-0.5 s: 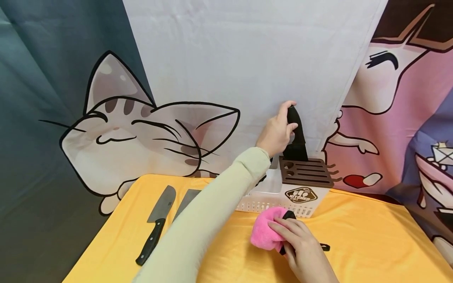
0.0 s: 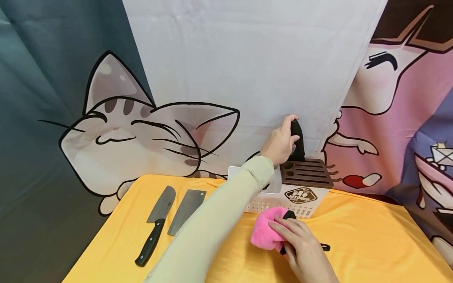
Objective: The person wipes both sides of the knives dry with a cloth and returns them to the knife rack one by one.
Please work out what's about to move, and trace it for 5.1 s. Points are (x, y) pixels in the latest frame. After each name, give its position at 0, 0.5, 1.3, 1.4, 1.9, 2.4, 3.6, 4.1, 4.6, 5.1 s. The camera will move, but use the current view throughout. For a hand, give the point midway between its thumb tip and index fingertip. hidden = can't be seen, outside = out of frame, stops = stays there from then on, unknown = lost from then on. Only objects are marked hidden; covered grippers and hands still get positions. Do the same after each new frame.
santoku knife with riveted black handle: (159, 219) (159, 219) (159, 219) (159, 219) (159, 219) (159, 219) (157, 215) (157, 213) (154, 207) (172, 203)
left hand: (299, 126) (300, 132) (282, 138) (277, 143) (234, 168) (171, 198) (151, 244) (150, 236) (146, 229) (165, 224)

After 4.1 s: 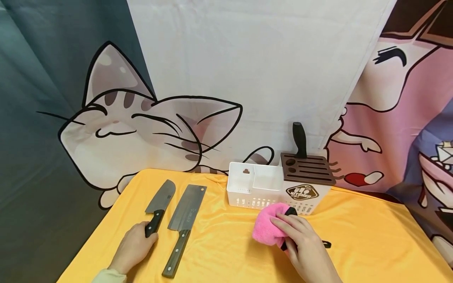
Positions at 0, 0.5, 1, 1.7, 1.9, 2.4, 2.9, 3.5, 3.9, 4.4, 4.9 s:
santoku knife with riveted black handle: (159, 210) (156, 204) (176, 200) (221, 220) (228, 226) (243, 230) (264, 220) (287, 216) (242, 253) (257, 244) (258, 239)
pink cloth with black trim: (272, 224) (274, 223) (275, 222) (269, 228) (264, 233) (255, 242) (249, 246) (255, 240) (263, 234) (275, 225) (289, 218)
left hand: (150, 231) (146, 224) (166, 219) (205, 238) (210, 244) (227, 258) (238, 261) (239, 259) (241, 256) (241, 255) (239, 254)
right hand: (278, 230) (280, 229) (282, 227) (277, 237) (275, 241) (266, 253) (257, 256) (259, 244) (269, 236) (281, 225) (298, 223)

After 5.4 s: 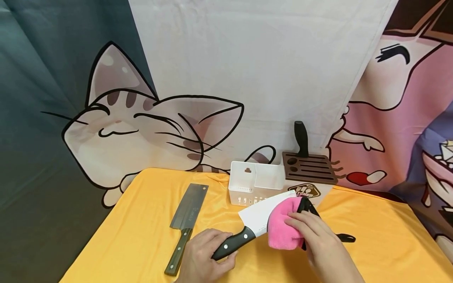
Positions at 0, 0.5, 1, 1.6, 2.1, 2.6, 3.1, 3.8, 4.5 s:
santoku knife with riveted black handle: (252, 228) (252, 229) (242, 244) (240, 257) (263, 250) (263, 244) (261, 241) (250, 225) (247, 221)
pink cloth with black trim: (287, 223) (275, 236) (261, 242) (263, 240) (278, 231) (293, 223) (298, 220) (291, 232) (284, 239)
left hand: (235, 245) (235, 248) (239, 252) (244, 260) (245, 260) (245, 257) (242, 254) (232, 244) (229, 240)
right hand: (297, 229) (281, 240) (272, 249) (268, 246) (275, 232) (298, 222) (305, 223) (299, 239) (292, 243)

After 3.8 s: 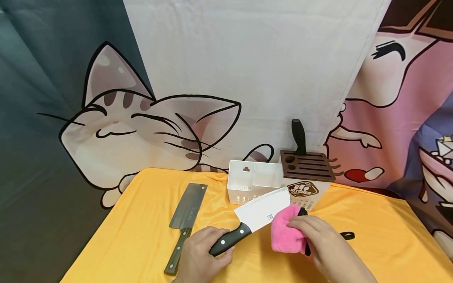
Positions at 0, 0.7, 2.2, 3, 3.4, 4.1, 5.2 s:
santoku knife with riveted black handle: (248, 224) (246, 220) (243, 226) (235, 237) (237, 237) (249, 236) (258, 230)
pink cloth with black trim: (290, 230) (282, 237) (262, 235) (256, 237) (258, 236) (271, 224) (289, 212)
left hand: (231, 243) (228, 239) (234, 239) (238, 242) (240, 244) stops
right hand: (297, 236) (290, 241) (272, 240) (261, 243) (264, 238) (279, 224) (299, 214)

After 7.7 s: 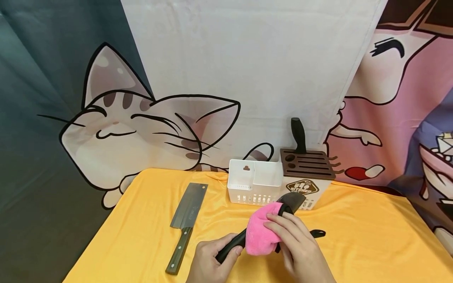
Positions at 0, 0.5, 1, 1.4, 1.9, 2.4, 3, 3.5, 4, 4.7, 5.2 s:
santoku knife with riveted black handle: (243, 235) (251, 234) (259, 232) (261, 231) (259, 229) (256, 225) (252, 221) (248, 218) (246, 216) (238, 209) (226, 195)
pink cloth with black trim: (265, 229) (273, 222) (283, 216) (291, 212) (297, 210) (296, 209) (287, 213) (274, 221) (268, 230) (279, 228) (302, 224)
left hand: (243, 244) (244, 250) (244, 251) (243, 250) (242, 247) (239, 242) (234, 239) (233, 238) (231, 236) (218, 229) (199, 211)
right hand: (273, 231) (281, 225) (291, 217) (302, 213) (307, 211) (306, 213) (297, 220) (283, 225) (274, 235) (286, 230) (311, 226)

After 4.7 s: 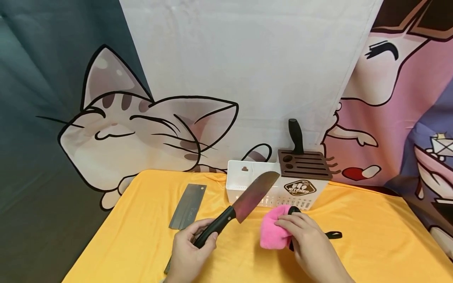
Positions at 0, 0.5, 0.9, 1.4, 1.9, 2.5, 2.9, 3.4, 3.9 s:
santoku knife with riveted black handle: (236, 209) (224, 195) (225, 180) (230, 146) (255, 140) (279, 126) (299, 130) (301, 131) (305, 137)
pink cloth with black trim: (277, 227) (299, 224) (318, 221) (318, 215) (322, 214) (319, 214) (319, 215) stops
left hand: (216, 229) (198, 211) (192, 190) (195, 153) (236, 127) (272, 104) (296, 107) (297, 108) (302, 115)
right hand: (284, 230) (308, 225) (326, 222) (327, 216) (332, 213) (330, 215) (328, 216) stops

